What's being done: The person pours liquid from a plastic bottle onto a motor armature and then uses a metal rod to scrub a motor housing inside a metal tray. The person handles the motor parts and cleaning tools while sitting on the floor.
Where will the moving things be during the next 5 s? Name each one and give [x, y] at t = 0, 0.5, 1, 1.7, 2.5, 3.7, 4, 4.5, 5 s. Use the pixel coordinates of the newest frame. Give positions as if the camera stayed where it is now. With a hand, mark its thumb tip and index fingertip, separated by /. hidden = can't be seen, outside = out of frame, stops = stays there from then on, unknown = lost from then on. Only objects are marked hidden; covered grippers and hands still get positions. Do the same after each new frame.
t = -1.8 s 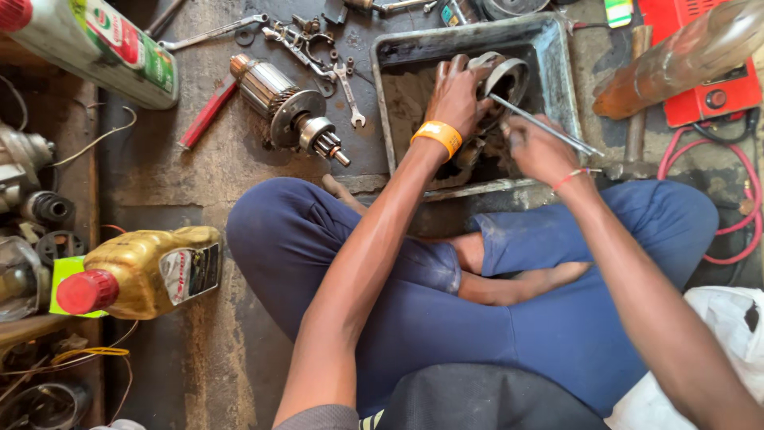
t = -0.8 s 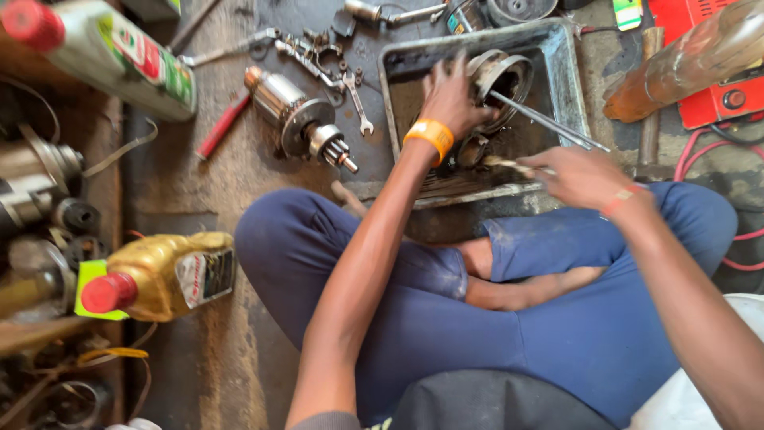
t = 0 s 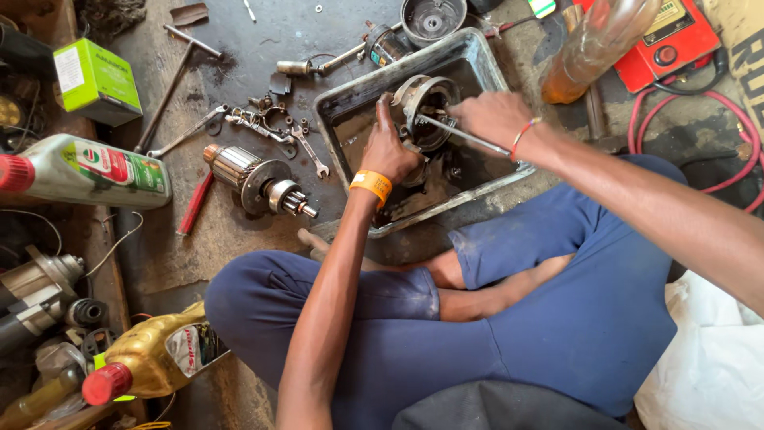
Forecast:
small cleaning brush: [449, 115] hidden hidden hidden [438, 157] [436, 150] [441, 149] [458, 164] [445, 122]
right hand: [461, 129]/[456, 132] [450, 139]/[449, 142] [446, 145]/[444, 143] [450, 136]/[452, 136] [445, 159]/[440, 153] [444, 147]/[441, 143] [459, 163]/[445, 152] [465, 184]/[460, 164] [461, 129]/[438, 110]

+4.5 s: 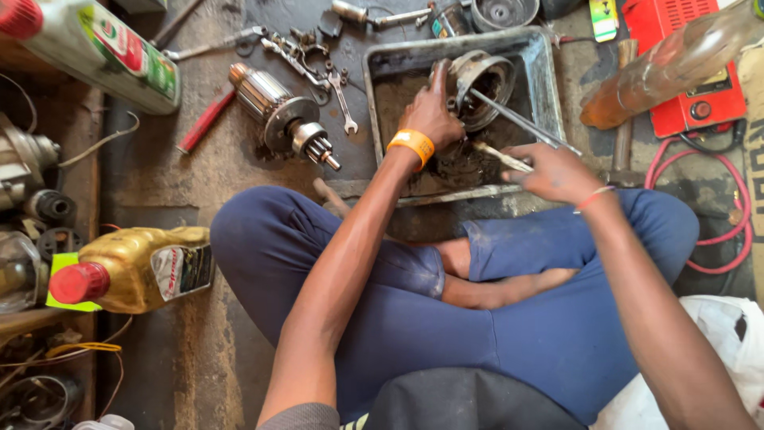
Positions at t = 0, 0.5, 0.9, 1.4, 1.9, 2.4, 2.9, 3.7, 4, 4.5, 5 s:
small cleaning brush: [504, 158] [508, 112] [488, 118] [505, 101] [496, 116] [505, 111] [513, 106] [499, 125] [503, 118] [522, 94] [523, 107]
left hand: [452, 127]/[444, 61] [449, 129]/[440, 60] [451, 129]/[442, 63] [453, 129]/[447, 64] [453, 127]/[447, 63] [453, 130]/[450, 66] [452, 130]/[453, 69] [444, 134]/[451, 65] [469, 132]/[456, 49] [481, 108]/[447, 52] [477, 111]/[446, 56]
right hand: [507, 179]/[504, 159] [522, 123]/[504, 98] [510, 141]/[485, 123] [525, 122]/[510, 109] [519, 126]/[502, 103] [513, 121]/[501, 111] [529, 132]/[511, 111] [533, 133]/[514, 118] [531, 128]/[511, 116] [537, 113]/[530, 107] [538, 124]/[539, 117]

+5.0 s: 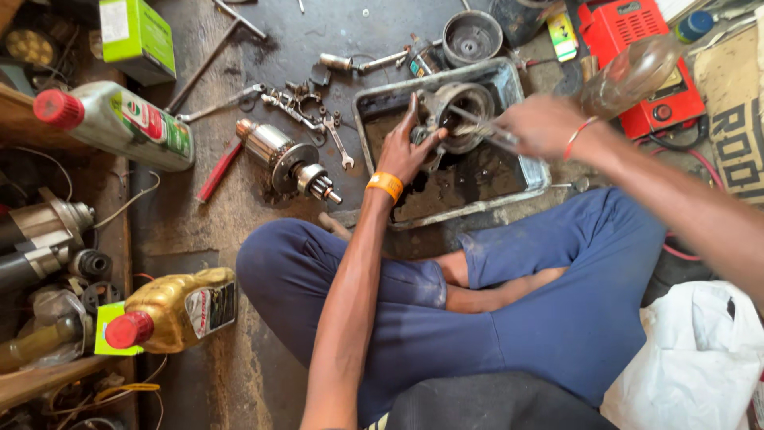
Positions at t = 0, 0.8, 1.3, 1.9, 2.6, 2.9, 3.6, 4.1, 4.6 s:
small cleaning brush: [487, 125] [464, 172] [492, 178] [478, 157] [465, 137] [462, 141] [474, 131] [462, 141] [468, 136]
right hand: [503, 139]/[504, 132] [474, 188]/[475, 185] [517, 196]/[505, 178] [507, 140]/[500, 131] [478, 144]/[479, 140] [474, 143]/[474, 142] [487, 170]/[489, 168] [468, 156]/[471, 160] [480, 160]/[480, 157]

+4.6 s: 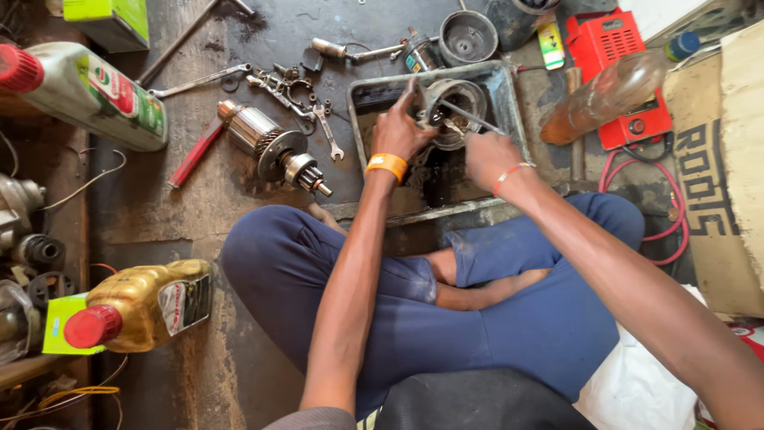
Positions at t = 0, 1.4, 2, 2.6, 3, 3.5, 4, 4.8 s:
small cleaning brush: [460, 131] [455, 139] [461, 171] [481, 137] [465, 129] [447, 137] [458, 131] [477, 120]
right hand: [470, 156]/[469, 154] [456, 149]/[456, 148] [480, 184]/[474, 174] [495, 164]/[490, 151] [472, 151]/[469, 142] [459, 143]/[455, 135] [477, 146]/[477, 141] [491, 145]/[487, 142]

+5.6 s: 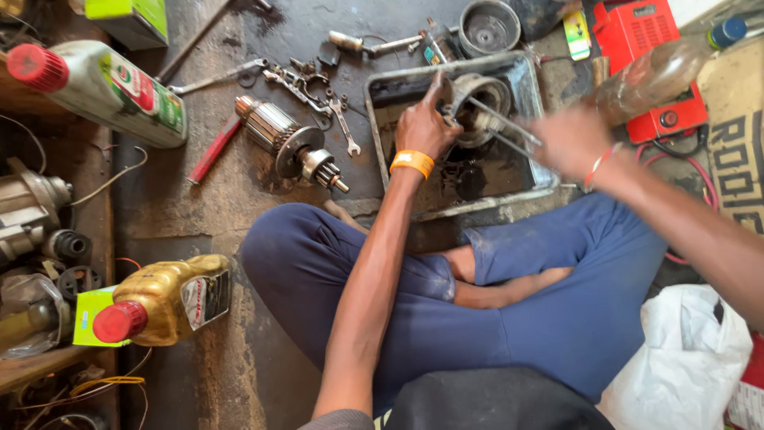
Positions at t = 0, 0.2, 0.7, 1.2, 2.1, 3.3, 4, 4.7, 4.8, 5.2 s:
small cleaning brush: [504, 127] [505, 135] [496, 118] [541, 132] [554, 143] [490, 117] [527, 148] [550, 133] [513, 133] [492, 129]
right hand: [525, 145]/[529, 150] [528, 146]/[510, 132] [509, 142]/[512, 141] [568, 146]/[552, 134] [568, 160]/[564, 143] [503, 126]/[497, 119] [540, 168]/[534, 149] [566, 146]/[560, 127] [545, 140]/[533, 122] [517, 136]/[506, 126]

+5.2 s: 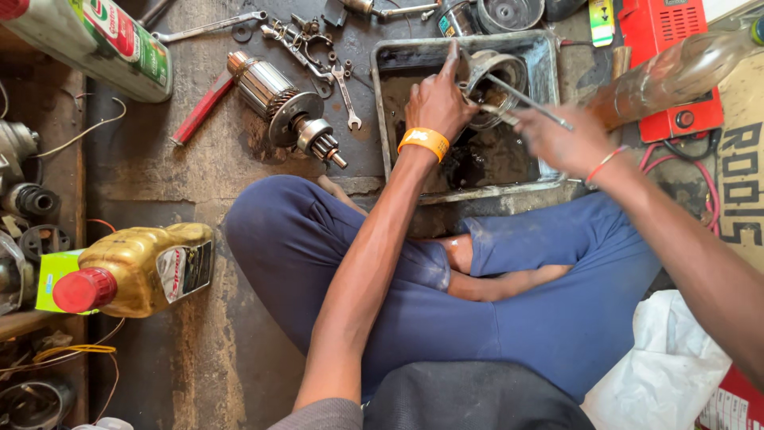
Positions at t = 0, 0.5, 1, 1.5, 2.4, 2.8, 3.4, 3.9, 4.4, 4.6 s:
metal motor housing with long bolts: [492, 87] [492, 83] [491, 85] [488, 90] [468, 96] [468, 97] [477, 94] stops
small cleaning brush: [506, 117] [522, 106] [500, 113] [526, 104] [501, 128] [517, 157] [495, 143] [507, 116] [487, 147] [499, 122]
left hand: [475, 106]/[453, 33] [472, 102]/[448, 32] [472, 104]/[446, 35] [469, 110]/[448, 40] [472, 65]/[454, 47] [486, 61]/[462, 45] [475, 69]/[477, 47] stops
right hand: [533, 127]/[522, 115] [536, 130]/[529, 118] [520, 125]/[509, 110] [517, 122]/[508, 111] [516, 136]/[504, 122] [537, 164]/[532, 153] [521, 161]/[507, 138] [529, 158]/[511, 132] [516, 164]/[501, 139] [512, 150]/[498, 125]

